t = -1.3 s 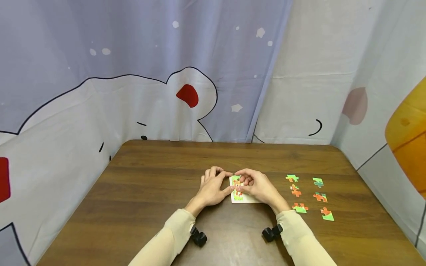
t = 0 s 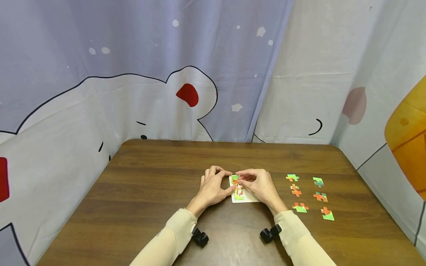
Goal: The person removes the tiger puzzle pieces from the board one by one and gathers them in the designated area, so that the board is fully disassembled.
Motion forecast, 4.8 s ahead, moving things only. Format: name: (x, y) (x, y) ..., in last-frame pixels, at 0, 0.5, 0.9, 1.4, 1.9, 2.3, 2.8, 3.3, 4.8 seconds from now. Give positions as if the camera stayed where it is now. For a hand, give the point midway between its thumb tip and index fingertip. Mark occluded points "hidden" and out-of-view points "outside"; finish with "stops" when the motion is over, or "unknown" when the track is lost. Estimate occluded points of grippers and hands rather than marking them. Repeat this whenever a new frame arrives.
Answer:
green corner puzzle piece with orange tab: (236, 180) (236, 179) (236, 181) (239, 176) (241, 176) (241, 176) (242, 173) (258, 167) (275, 177)
right hand: (234, 177) (235, 177) (235, 179) (238, 174) (240, 175) (240, 175) (242, 172) (257, 167) (273, 175)

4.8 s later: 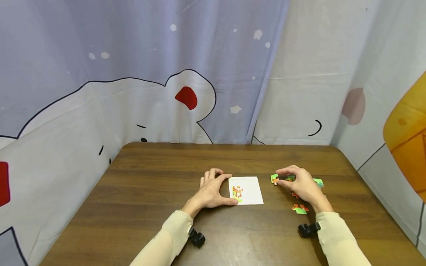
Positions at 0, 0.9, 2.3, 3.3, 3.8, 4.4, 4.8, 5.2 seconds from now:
right hand: (273, 176) (275, 173) (247, 171) (239, 184) (236, 189) stops

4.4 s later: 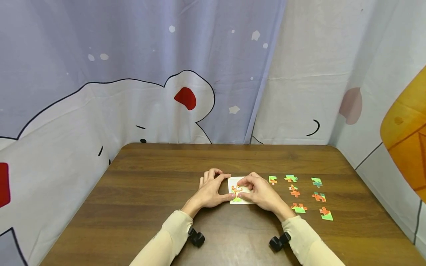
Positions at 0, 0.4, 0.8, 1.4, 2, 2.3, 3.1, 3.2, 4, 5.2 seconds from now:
orange and white edge puzzle piece: (236, 190) (236, 189) (237, 188) (237, 188) (239, 184) (246, 176) (276, 164) (276, 166) (276, 189) (276, 193)
right hand: (235, 190) (235, 189) (236, 188) (237, 187) (239, 184) (246, 177) (275, 166) (275, 168) (275, 188) (275, 184)

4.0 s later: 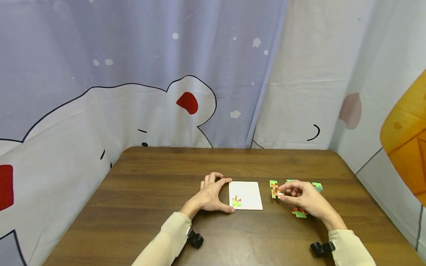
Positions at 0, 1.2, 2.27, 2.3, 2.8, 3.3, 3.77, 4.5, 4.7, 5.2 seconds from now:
right hand: (276, 193) (276, 188) (248, 178) (247, 179) (238, 190) (235, 200) (235, 202) (235, 201) (235, 200) (238, 196)

